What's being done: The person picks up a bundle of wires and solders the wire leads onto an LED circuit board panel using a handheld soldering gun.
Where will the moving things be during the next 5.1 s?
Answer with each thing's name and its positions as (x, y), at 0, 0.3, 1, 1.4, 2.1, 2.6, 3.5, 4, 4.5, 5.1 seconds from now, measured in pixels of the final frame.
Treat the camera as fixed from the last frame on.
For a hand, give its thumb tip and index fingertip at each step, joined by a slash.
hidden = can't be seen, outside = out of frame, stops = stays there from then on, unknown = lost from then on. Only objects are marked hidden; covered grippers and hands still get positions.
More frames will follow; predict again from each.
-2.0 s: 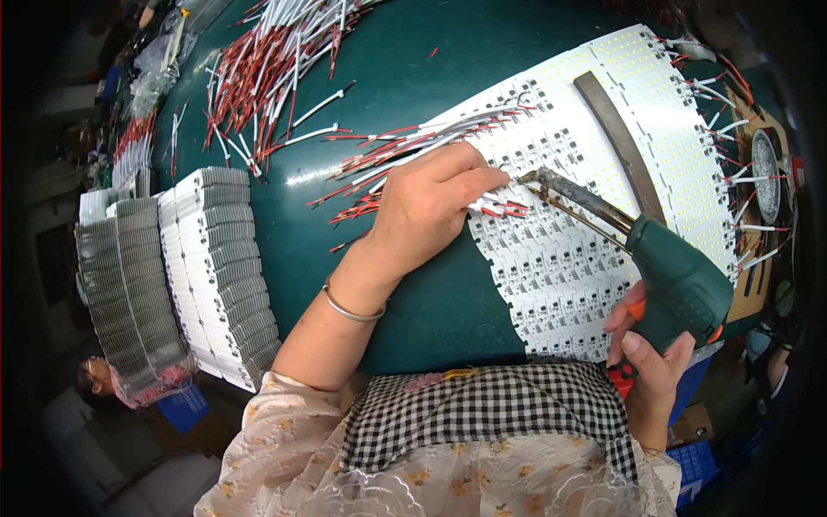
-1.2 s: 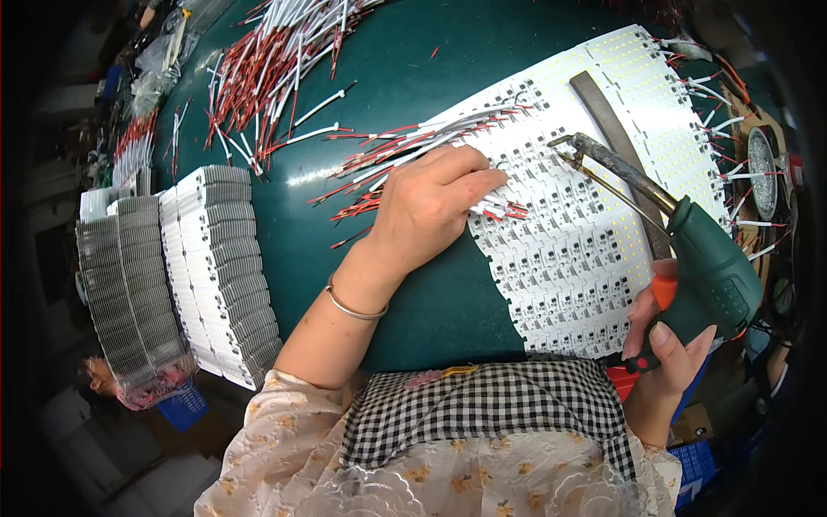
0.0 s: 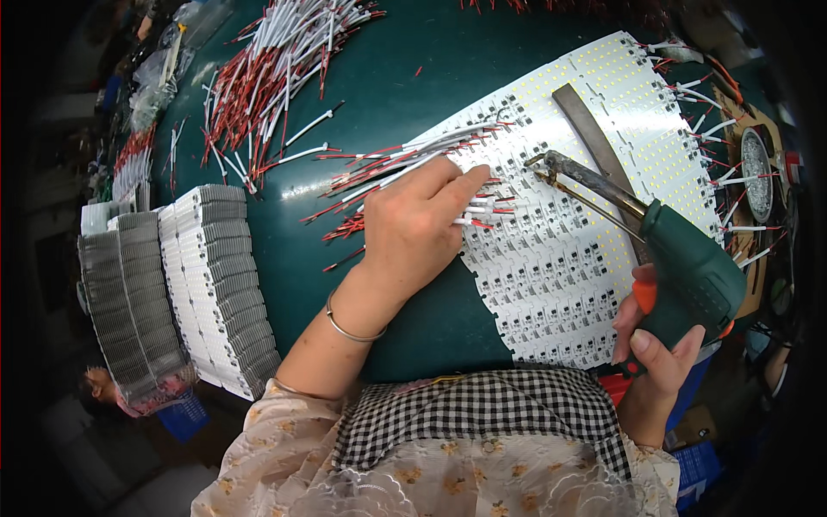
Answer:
green soldering gun: (673, 248) (671, 248) (653, 246) (642, 245) (675, 261) (650, 268) (694, 254) (723, 258) (693, 258) (667, 240)
bundle of red and white wires: (459, 215) (466, 222) (466, 221) (468, 224) (461, 212) (461, 211) (469, 217) (468, 204) (469, 222) (476, 219)
left hand: (436, 201)/(484, 169) (446, 204)/(486, 179) (452, 207)/(488, 179) (456, 211)/(483, 183) (446, 203)/(488, 182) (448, 201)/(495, 186) (452, 204)/(496, 188) (457, 184)/(489, 161) (461, 196)/(496, 174) (467, 202)/(493, 178)
right hand: (644, 328)/(653, 259) (641, 326)/(653, 258) (616, 324)/(630, 261) (607, 320)/(621, 262) (641, 337)/(653, 270) (617, 342)/(626, 290) (651, 337)/(661, 262) (677, 345)/(683, 270) (649, 340)/(662, 261) (630, 325)/(644, 256)

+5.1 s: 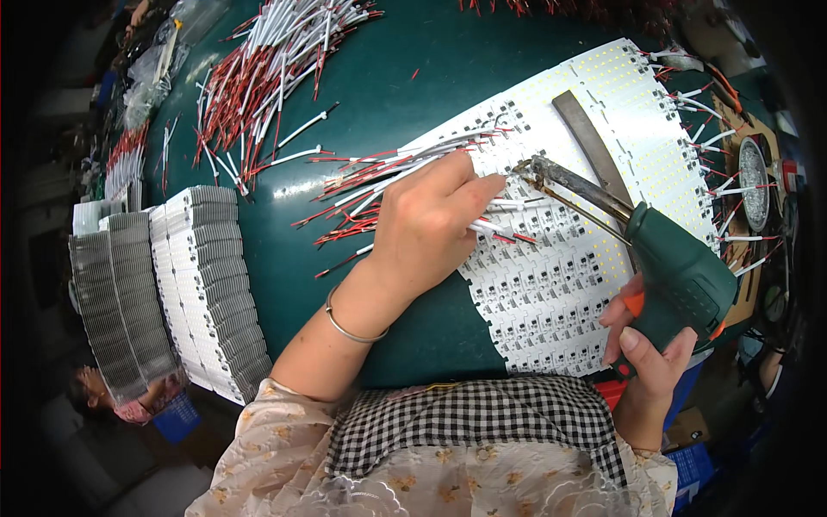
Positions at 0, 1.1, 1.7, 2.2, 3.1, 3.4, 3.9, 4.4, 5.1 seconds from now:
green soldering gun: (663, 249) (696, 246) (657, 273) (653, 273) (655, 276) (651, 279) (668, 271) (765, 305) (793, 313)
bundle of red and white wires: (472, 226) (477, 213) (474, 217) (476, 222) (474, 204) (476, 208) (476, 216) (475, 209) (418, 177)
left hand: (462, 208)/(490, 185) (454, 199)/(494, 176) (454, 201)/(501, 188) (458, 201)/(503, 187) (465, 192)/(495, 185) (469, 192)/(498, 188) (464, 193)/(503, 189) (456, 205)/(499, 189) (416, 170)/(451, 135)
right hand: (624, 333)/(640, 265) (665, 331)/(668, 260) (625, 348)/(636, 279) (614, 345)/(626, 294) (622, 347)/(638, 283) (614, 347)/(624, 312) (629, 344)/(639, 284) (736, 358)/(736, 289) (774, 309)/(778, 290)

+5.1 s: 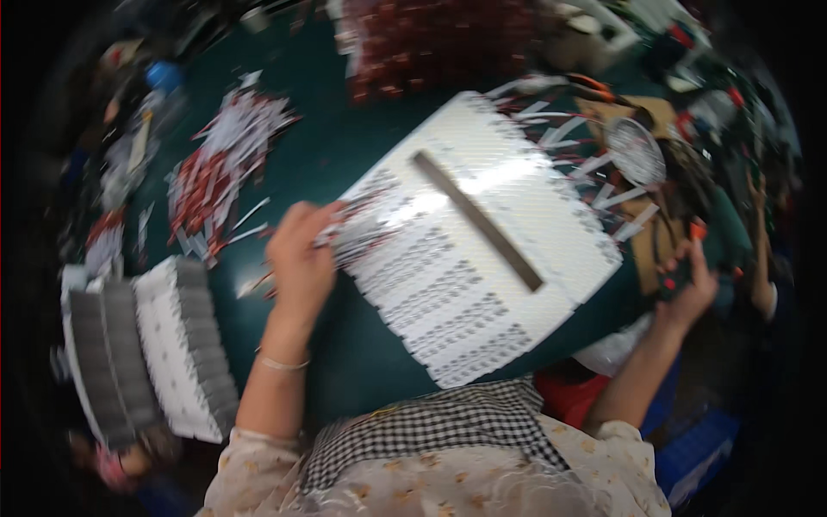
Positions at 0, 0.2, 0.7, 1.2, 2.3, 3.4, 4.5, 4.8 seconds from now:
green soldering gun: (721, 230) (719, 222) (548, 238) (523, 238) (545, 242) (534, 240) (534, 259) (525, 266)
bundle of red and white wires: (323, 237) (340, 242) (377, 251) (381, 259) (375, 254) (374, 247) (378, 256) (378, 258)
left hand: (322, 233)/(339, 203) (339, 236)/(358, 200) (363, 245)/(387, 222) (369, 248)/(389, 225) (366, 245)/(387, 223) (360, 244)/(384, 224) (369, 246)/(393, 229) (370, 246)/(392, 229)
right hand: (695, 240)/(695, 223) (695, 260)/(696, 224) (532, 312)/(538, 257) (508, 303)/(516, 266) (523, 314)/(532, 264) (509, 314)/(517, 267) (511, 329)/(518, 285) (501, 328)/(511, 288)

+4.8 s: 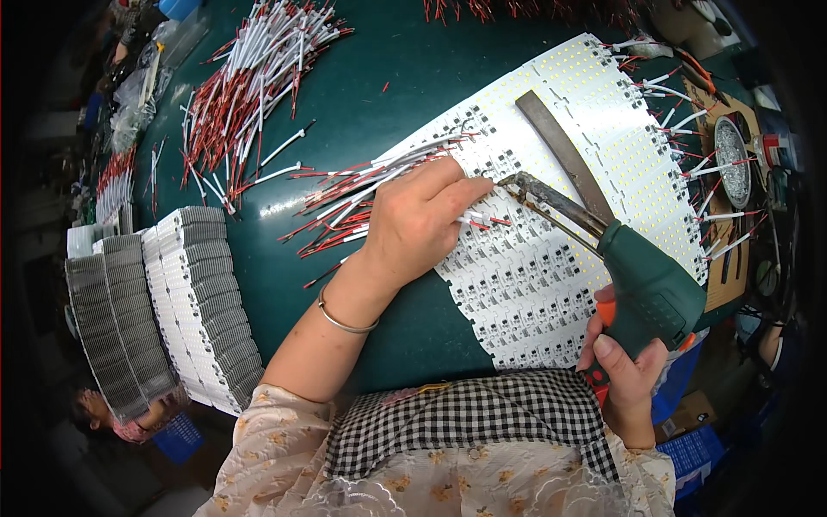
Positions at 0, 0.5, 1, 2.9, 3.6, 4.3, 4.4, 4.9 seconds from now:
green soldering gun: (634, 269) (633, 269) (636, 251) (673, 257) (781, 278) (782, 284) (761, 276) (694, 254)
bundle of red and white wires: (459, 218) (462, 216) (469, 231) (478, 220) (432, 190) (377, 224) (417, 233) (472, 213)
left hand: (448, 200)/(483, 184) (448, 198)/(483, 183) (467, 207)/(482, 187) (455, 205)/(493, 180) (412, 187)/(452, 153) (364, 200)/(386, 174) (406, 211)/(428, 187) (463, 195)/(488, 176)
right hand: (598, 339)/(608, 286) (593, 337)/(605, 307) (596, 327)/(608, 273) (632, 333)/(639, 273) (765, 280)/(765, 261) (741, 342)/(752, 273) (719, 345)/(728, 270) (661, 333)/(665, 265)

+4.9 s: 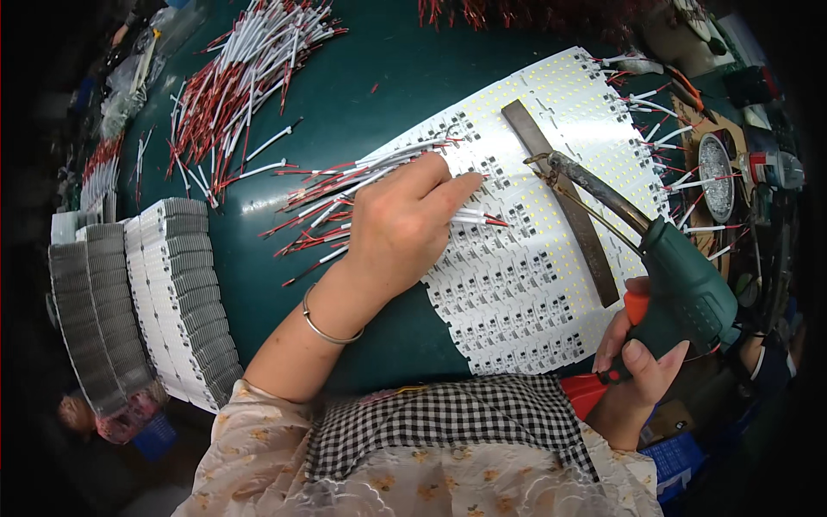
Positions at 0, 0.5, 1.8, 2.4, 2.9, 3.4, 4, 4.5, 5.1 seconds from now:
green soldering gun: (672, 264) (643, 251) (653, 214) (638, 256) (620, 254) (647, 251) (641, 275) (623, 273) (652, 272)
bundle of red and white wires: (452, 217) (453, 223) (487, 348) (451, 218) (452, 223) (454, 223) (451, 220) (452, 220) (457, 224)
left hand: (444, 199)/(470, 181) (442, 202)/(468, 181) (526, 328)/(555, 307) (445, 196)/(476, 175) (444, 197)/(474, 179) (454, 192)/(475, 178) (431, 200)/(477, 182) (443, 199)/(479, 186) (447, 203)/(478, 187)
right hand: (637, 339)/(643, 274) (609, 327)/(617, 267) (583, 285)/(613, 230) (598, 326)/(612, 277) (581, 322)/(593, 287) (605, 325)/(612, 275) (597, 346)/(609, 292) (581, 337)/(593, 299) (601, 339)/(612, 293)

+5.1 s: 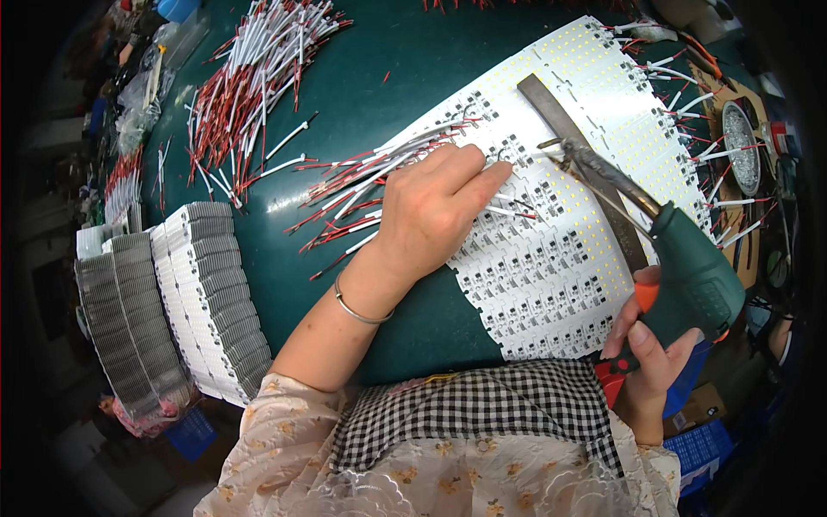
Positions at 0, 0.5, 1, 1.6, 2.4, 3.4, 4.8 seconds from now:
green soldering gun: (682, 251) (702, 266) (629, 309) (610, 302) (589, 292) (605, 287) (587, 309)
bundle of red and white wires: (481, 208) (463, 232) (420, 274) (416, 288) stops
left hand: (470, 187)/(500, 169) (465, 196)/(487, 165) (411, 259)/(437, 230) (405, 265)/(432, 248) (401, 266)/(434, 248) stops
right hand: (633, 323)/(643, 274) (648, 341)/(661, 276) (588, 379)/(606, 317) (571, 376)/(589, 315) (553, 364)/(570, 308) (564, 359)/(582, 301) (551, 373)/(567, 327)

